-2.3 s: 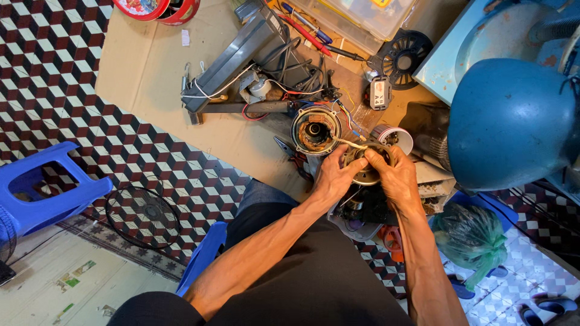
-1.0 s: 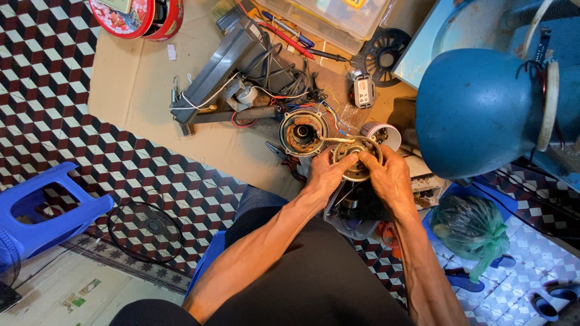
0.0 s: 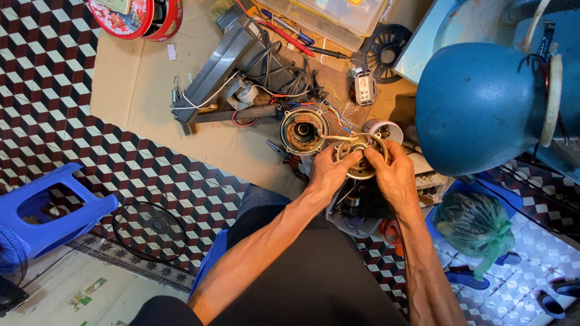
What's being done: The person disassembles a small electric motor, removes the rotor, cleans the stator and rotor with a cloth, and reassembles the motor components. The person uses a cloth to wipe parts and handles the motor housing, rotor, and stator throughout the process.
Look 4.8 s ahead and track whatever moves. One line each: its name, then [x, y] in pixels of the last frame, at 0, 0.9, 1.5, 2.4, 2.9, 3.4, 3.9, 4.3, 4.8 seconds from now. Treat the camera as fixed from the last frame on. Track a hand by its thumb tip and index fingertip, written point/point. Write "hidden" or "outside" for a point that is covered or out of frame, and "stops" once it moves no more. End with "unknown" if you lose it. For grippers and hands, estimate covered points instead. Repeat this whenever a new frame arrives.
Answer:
left hand: [359, 154]/[354, 148] [356, 156]/[349, 144] [357, 156]/[344, 142] [357, 154]/[351, 149] [356, 154]/[349, 147] [355, 154]/[350, 145] stops
right hand: [369, 150]/[372, 144] [362, 148]/[366, 144] [365, 145]/[367, 146] [366, 157]/[370, 141] [365, 154]/[372, 140] [361, 155]/[366, 142] [365, 152]/[368, 143] [359, 149]/[362, 145] [359, 148]/[360, 145]

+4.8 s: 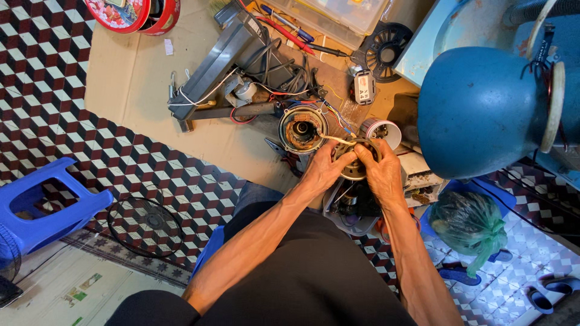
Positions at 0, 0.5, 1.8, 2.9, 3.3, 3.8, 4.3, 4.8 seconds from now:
left hand: [353, 155]/[350, 141] [355, 157]/[351, 145] [359, 159]/[355, 146] [360, 156]/[355, 145] [348, 158]/[354, 158] [357, 156]/[358, 146] [360, 154]/[352, 142] [359, 154]/[352, 143]
right hand: [358, 147]/[359, 144] [358, 148]/[360, 146] [384, 147]/[368, 141] [393, 148]/[373, 143] [395, 162]/[381, 148] [384, 163]/[378, 156] [388, 171]/[395, 154] [390, 165]/[392, 156]

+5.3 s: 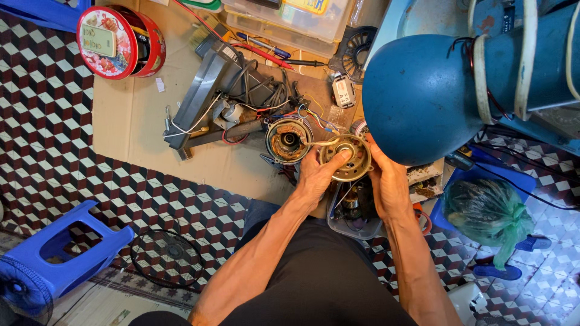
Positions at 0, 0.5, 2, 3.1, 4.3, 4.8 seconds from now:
round metal motor end cover: [345, 158] [331, 149] [294, 157] [290, 151] [289, 152] [287, 155]
square perforated metal plate: hidden hidden [372, 215] [372, 215] [380, 178] [381, 177]
left hand: [347, 154]/[340, 142] [332, 149]/[340, 142] [296, 165]/[312, 158] [290, 161]/[307, 152] [290, 165]/[302, 155] [286, 164]/[306, 153]
right hand: [377, 146]/[369, 134] [361, 139]/[358, 129] [379, 257]/[385, 253] [385, 226]/[402, 222] [392, 198]/[395, 194] [362, 226]/[368, 221]

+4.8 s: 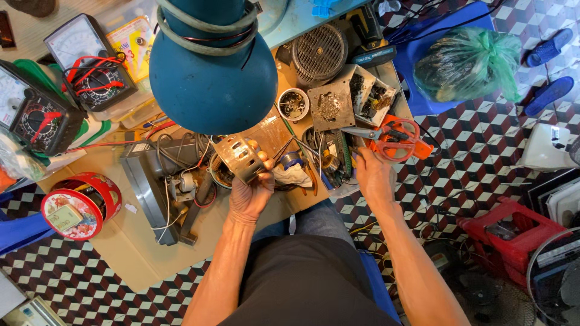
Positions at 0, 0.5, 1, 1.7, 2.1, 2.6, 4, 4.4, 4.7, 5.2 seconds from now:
round metal motor end cover: [239, 158] [237, 160] [238, 160] [236, 164] [236, 163] [236, 162] [228, 171] [233, 173] [243, 170] [271, 153]
thin metal hand tool: hidden [364, 157] [367, 142] [361, 144] [363, 140] [319, 153] [241, 154] [305, 134] [334, 158] hidden
left hand: [243, 165]/[255, 144] [242, 162]/[255, 146] [241, 163]/[255, 147] [242, 165]/[254, 150] [242, 164]/[255, 150] [241, 165]/[254, 148] [230, 166]/[248, 157] [238, 171]/[254, 158] [245, 169]/[259, 157] [270, 148]/[272, 139]
right hand: [359, 156]/[360, 148] [372, 164]/[378, 166] [375, 153]/[379, 141] [369, 147]/[369, 150] [376, 145]/[370, 146] [318, 168]/[325, 156] [249, 150]/[245, 148] [313, 146]/[311, 141] [340, 162]/[340, 158] [277, 127]/[278, 116]

